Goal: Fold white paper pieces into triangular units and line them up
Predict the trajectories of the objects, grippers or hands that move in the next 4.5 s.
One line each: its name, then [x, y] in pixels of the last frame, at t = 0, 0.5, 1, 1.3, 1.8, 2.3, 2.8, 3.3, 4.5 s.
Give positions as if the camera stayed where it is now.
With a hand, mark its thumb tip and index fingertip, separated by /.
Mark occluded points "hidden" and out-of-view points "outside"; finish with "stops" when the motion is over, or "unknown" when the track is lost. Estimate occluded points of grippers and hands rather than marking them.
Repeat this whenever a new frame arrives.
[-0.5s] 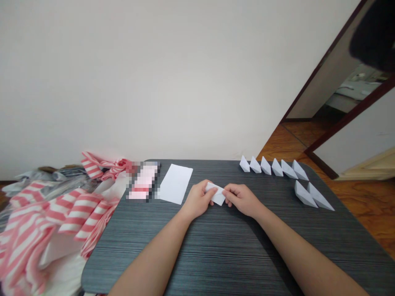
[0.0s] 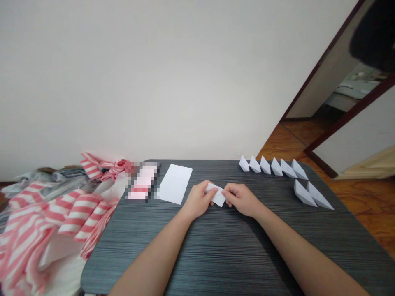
partly folded white paper: [217, 194] [216, 194] [217, 189] [218, 187] [218, 187] [222, 183] [220, 189] [219, 190] [218, 192]
left hand: [217, 190]/[217, 193] [220, 193]/[217, 190] [216, 189]/[215, 187] [216, 187]/[215, 186] [215, 185]/[213, 180] [214, 184]/[217, 185] [217, 190]/[216, 196] [217, 190]/[217, 195] [217, 191]/[218, 190]
right hand: [224, 192]/[226, 200] [223, 192]/[226, 200] [226, 189]/[230, 197] [228, 188]/[231, 196] [228, 187]/[231, 197] [231, 186]/[227, 188] [228, 189]/[226, 193] [227, 190]/[227, 195] [234, 183]/[225, 182]

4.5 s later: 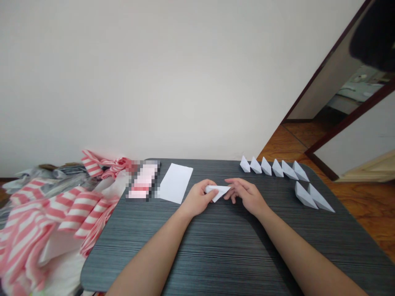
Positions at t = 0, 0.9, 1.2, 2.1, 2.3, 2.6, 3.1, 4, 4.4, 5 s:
left hand: [218, 191]/[218, 190] [217, 191]/[218, 190] [218, 192]/[217, 191] [219, 193]/[218, 192] [219, 190]/[220, 194] [217, 190]/[219, 194] [218, 190]/[221, 195] [216, 188]/[218, 194] [212, 184]/[215, 191] [213, 185]/[215, 188]
right hand: [234, 184]/[225, 182] [229, 188]/[226, 195] [228, 187]/[227, 195] [227, 189]/[226, 196] [226, 190]/[225, 198] [225, 191]/[225, 198] [225, 193]/[224, 199] [226, 193]/[225, 199] [226, 189]/[226, 198] [228, 189]/[228, 195]

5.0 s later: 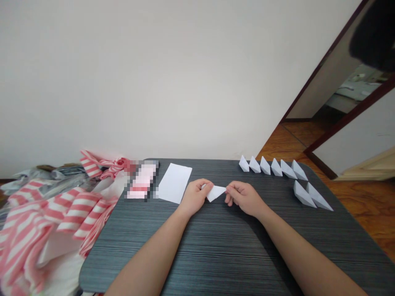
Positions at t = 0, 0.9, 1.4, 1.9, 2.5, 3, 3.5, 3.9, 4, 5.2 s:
partly folded white paper: [215, 192] [219, 193] [220, 195] [221, 198] [221, 196] [223, 200] [221, 193] [221, 188] [220, 188] [216, 192]
left hand: [212, 184]/[214, 188] [216, 188]/[219, 192] [218, 191]/[219, 193] [221, 196]/[220, 198] [220, 195]/[217, 201] [222, 200]/[218, 205] [217, 189]/[218, 197] [214, 185]/[219, 190] stops
right hand: [227, 188]/[227, 195] [227, 190]/[221, 189] [227, 190]/[228, 194] [223, 191]/[226, 195] [224, 192]/[226, 199] [223, 190]/[221, 196] [225, 190]/[227, 200] [228, 186]/[227, 195] [228, 186]/[227, 194] [225, 199]/[223, 195]

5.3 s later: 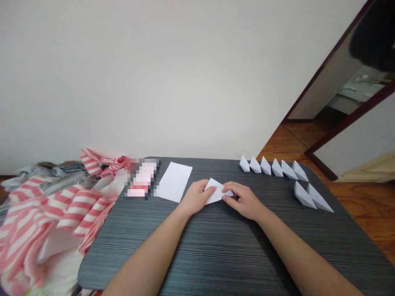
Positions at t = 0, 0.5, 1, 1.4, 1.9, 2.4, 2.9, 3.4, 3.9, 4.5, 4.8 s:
left hand: [216, 188]/[217, 192] [216, 187]/[217, 190] [216, 187]/[218, 189] [217, 188]/[216, 192] [218, 190]/[216, 194] [217, 188]/[216, 192] [218, 190]/[217, 194] [218, 191]/[219, 195] [218, 192]/[221, 183] [216, 189]/[220, 187] [219, 192]/[220, 190]
right hand: [225, 198]/[223, 194] [223, 202]/[220, 192] [222, 202]/[219, 191] [224, 201]/[219, 190] [226, 200]/[220, 191] [222, 203]/[220, 191] [226, 197]/[221, 189] [224, 195]/[221, 198] [226, 190]/[225, 193] stops

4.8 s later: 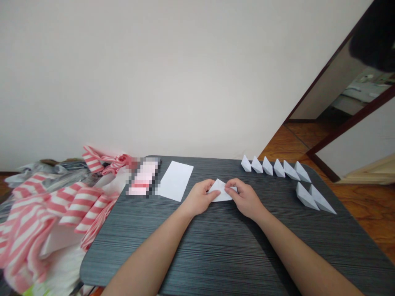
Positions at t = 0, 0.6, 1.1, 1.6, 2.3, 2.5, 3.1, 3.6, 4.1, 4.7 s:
left hand: [220, 192]/[221, 190] [220, 193]/[221, 190] [220, 193]/[220, 189] [218, 189]/[218, 185] [213, 182]/[212, 182] [213, 182]/[213, 181] [211, 181]/[213, 178] [211, 180]/[213, 178] [209, 180]/[210, 175] [219, 188]/[221, 184]
right hand: [228, 189]/[226, 189] [224, 193]/[227, 199] [226, 191]/[229, 200] [229, 187]/[232, 198] [234, 183]/[236, 193] [231, 186]/[234, 194] [234, 183]/[234, 193] [233, 183]/[235, 192] [235, 187]/[229, 178] [234, 187]/[230, 187]

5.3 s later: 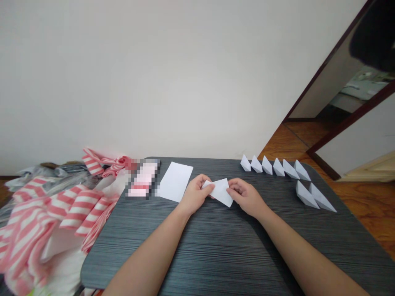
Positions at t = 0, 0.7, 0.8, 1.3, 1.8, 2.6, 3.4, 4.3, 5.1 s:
left hand: [215, 185]/[212, 185] [219, 192]/[219, 190] [219, 191]/[218, 190] [218, 190]/[219, 189] [218, 188]/[221, 186] [221, 194]/[222, 192] [221, 191]/[221, 193] [219, 190]/[219, 192] [218, 187]/[217, 189]
right hand: [229, 190]/[227, 188] [229, 191]/[230, 188] [230, 192]/[230, 190] [227, 198]/[222, 195] [229, 192]/[226, 195] [230, 187]/[230, 186] [229, 189]/[226, 183] [226, 190]/[227, 194] [228, 188]/[230, 194]

